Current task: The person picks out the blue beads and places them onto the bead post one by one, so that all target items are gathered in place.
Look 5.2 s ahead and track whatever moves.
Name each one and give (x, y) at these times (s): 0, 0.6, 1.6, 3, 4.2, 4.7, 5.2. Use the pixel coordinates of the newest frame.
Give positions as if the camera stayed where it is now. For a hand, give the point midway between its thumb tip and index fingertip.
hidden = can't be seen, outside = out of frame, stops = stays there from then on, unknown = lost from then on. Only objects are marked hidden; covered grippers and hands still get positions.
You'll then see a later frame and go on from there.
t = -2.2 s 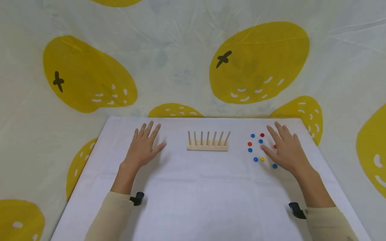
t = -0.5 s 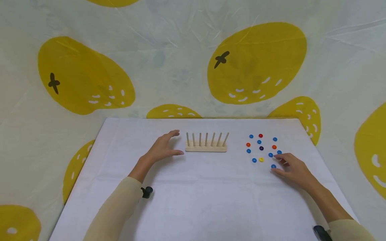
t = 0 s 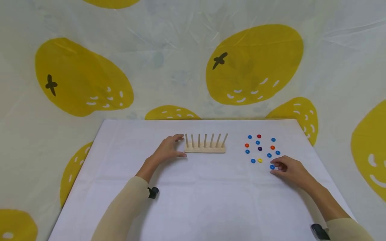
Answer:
blue bead: (272, 167) (272, 168) (270, 158) (207, 129) (186, 133) stops
right hand: (276, 169) (276, 170) (274, 161) (211, 131) (189, 136) stops

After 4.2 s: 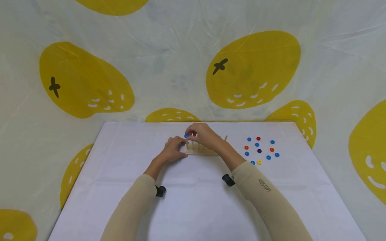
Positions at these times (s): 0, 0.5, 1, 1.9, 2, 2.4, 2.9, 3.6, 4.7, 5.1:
blue bead: (186, 135) (187, 137) (187, 137) (187, 148) stops
blue bead: (253, 163) (253, 163) (253, 163) (253, 163) (253, 163) (253, 163) (253, 163) (253, 163) (248, 154) (239, 145)
right hand: (190, 137) (191, 138) (191, 138) (207, 134) (212, 134) (233, 138) (252, 153) (256, 165) (251, 156) (243, 147)

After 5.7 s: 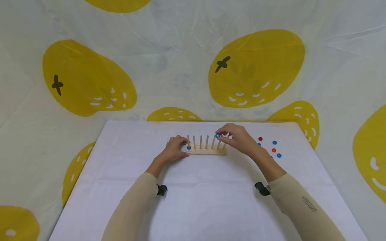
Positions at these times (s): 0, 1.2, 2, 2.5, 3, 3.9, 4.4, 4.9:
blue bead: (218, 135) (188, 133) (188, 136) (188, 141) (189, 147) stops
right hand: (221, 137) (191, 135) (192, 138) (192, 138) (195, 135) (236, 133) (255, 144) (254, 154)

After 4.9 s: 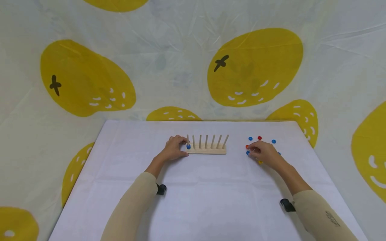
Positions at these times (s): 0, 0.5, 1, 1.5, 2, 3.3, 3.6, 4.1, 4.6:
blue bead: (248, 153) (248, 153) (248, 153) (248, 150) (244, 138) (203, 128) (193, 130) (188, 133) (187, 134)
right hand: (254, 153) (252, 154) (252, 155) (252, 152) (248, 140) (206, 130) (197, 132) (191, 135) (190, 136)

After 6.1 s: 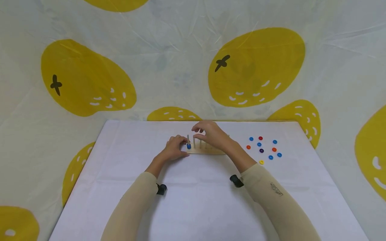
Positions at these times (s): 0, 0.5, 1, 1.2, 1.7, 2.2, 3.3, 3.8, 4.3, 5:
blue bead: (271, 157) (271, 157) hidden hidden hidden (271, 157) (268, 154) (258, 146) (242, 134) (210, 130)
right hand: (197, 135) (216, 133) (249, 140) (259, 144) (272, 153) (273, 158) (271, 156) (263, 148) (245, 137) (213, 131)

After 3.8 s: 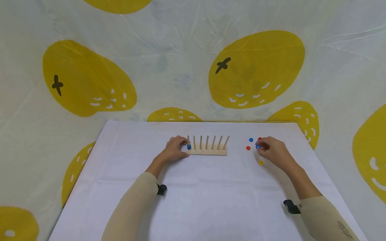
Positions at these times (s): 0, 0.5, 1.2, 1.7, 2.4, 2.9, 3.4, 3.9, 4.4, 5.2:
blue bead: (258, 147) (242, 135) (210, 131) (193, 133) (189, 135) (188, 137) (189, 144) stops
right hand: (262, 149) (245, 138) (213, 132) (196, 134) (191, 137) (192, 138) (193, 137) (199, 135) (219, 134) (263, 141)

